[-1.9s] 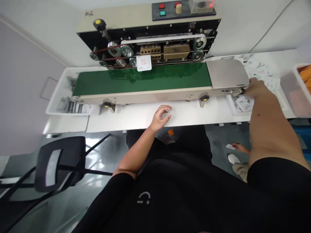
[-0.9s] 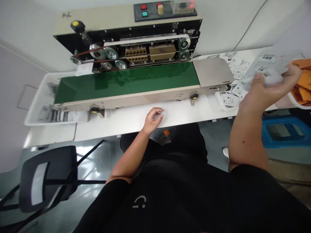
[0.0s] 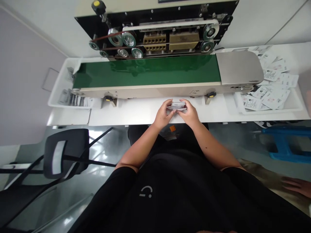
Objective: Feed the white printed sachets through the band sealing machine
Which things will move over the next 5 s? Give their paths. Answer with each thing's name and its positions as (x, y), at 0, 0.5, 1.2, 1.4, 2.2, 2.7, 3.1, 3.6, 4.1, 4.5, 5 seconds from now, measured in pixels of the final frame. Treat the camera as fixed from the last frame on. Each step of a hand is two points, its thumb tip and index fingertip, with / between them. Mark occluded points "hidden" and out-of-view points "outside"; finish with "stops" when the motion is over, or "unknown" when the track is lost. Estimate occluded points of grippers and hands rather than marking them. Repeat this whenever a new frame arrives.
stack of white printed sachets: (176, 106) (176, 108) (171, 106) (171, 107) (171, 107) (174, 109) (171, 109) stops
white printed sachet: hidden hidden (224, 51) (217, 51) (192, 49) stops
white printed sachet: hidden hidden hidden hidden hidden hidden (180, 103) (205, 78) (207, 60) (207, 47) (183, 51)
left hand: (175, 112)/(172, 101) (177, 111)/(175, 105) (174, 110)/(170, 105) (173, 110)/(170, 106) (173, 110)/(170, 105) (177, 112)/(172, 107) stops
right hand: (176, 112)/(179, 103) (178, 111)/(179, 108) (224, 57)/(219, 62) unknown

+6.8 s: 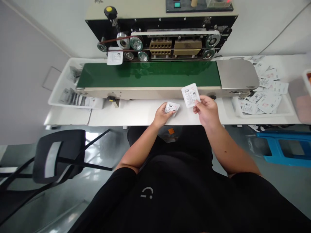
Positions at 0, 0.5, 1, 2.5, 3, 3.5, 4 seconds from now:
white printed sachet: (191, 95) (227, 55) (209, 52) (115, 53) stops
white printed sachet: hidden hidden hidden hidden (209, 53) (195, 49) (195, 49)
right hand: (195, 100)/(195, 99) (230, 64)/(232, 61) (217, 56)/(215, 62) unknown

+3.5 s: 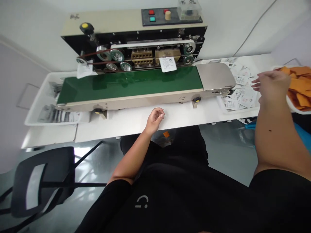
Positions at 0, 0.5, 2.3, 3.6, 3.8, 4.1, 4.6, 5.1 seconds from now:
stack of white printed sachets: hidden hidden hidden (172, 112) (171, 112) (169, 113) (164, 113) (164, 112)
white printed sachet: hidden hidden hidden hidden hidden hidden (177, 110) (203, 64)
left hand: (163, 115)/(163, 111) (164, 114)/(163, 112) (164, 118)/(166, 116) (170, 119)/(167, 108) (170, 118)/(167, 109) (169, 118)/(164, 111) (170, 118)/(164, 110) (167, 117)/(163, 110)
right hand: (255, 79)/(254, 76) (231, 92)/(238, 76) unknown

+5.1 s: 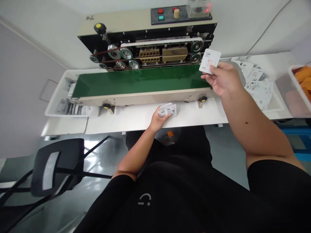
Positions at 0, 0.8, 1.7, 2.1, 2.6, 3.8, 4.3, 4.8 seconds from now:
white printed sachet: (210, 61) (187, 60) (187, 60) (187, 60) (187, 60) (187, 60) hidden hidden
white printed sachet: hidden hidden (185, 92) (215, 58) (202, 58) (152, 65) stops
white printed sachet: hidden hidden hidden hidden hidden (169, 107) (213, 61) (193, 60)
right hand: (208, 66)/(208, 66) (198, 62)/(198, 66) (191, 97)/(190, 99) (219, 66)/(221, 67) (207, 62)/(206, 60) (177, 109)/(179, 112) (222, 68)/(222, 65) (202, 60)/(202, 60)

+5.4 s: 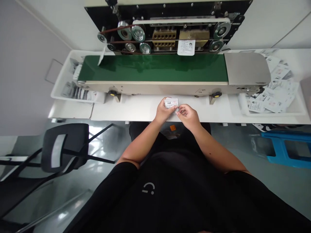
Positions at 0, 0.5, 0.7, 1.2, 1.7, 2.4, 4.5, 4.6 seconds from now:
white printed sachet: hidden (184, 96) (217, 69) (229, 43) (97, 52) stops
white printed sachet: hidden hidden hidden hidden hidden (229, 58) (161, 43) (161, 43)
right hand: (176, 113)/(178, 111) (188, 102)/(189, 105) (217, 78)/(219, 82) (233, 51)/(232, 51) unknown

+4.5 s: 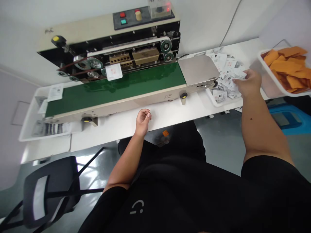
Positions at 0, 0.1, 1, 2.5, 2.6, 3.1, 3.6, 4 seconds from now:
white printed sachet: hidden hidden hidden hidden hidden (157, 106) (173, 79) (178, 61)
left hand: (150, 114)/(149, 111) (150, 114)/(149, 111) (157, 118)/(152, 110) (155, 116)/(148, 108) stops

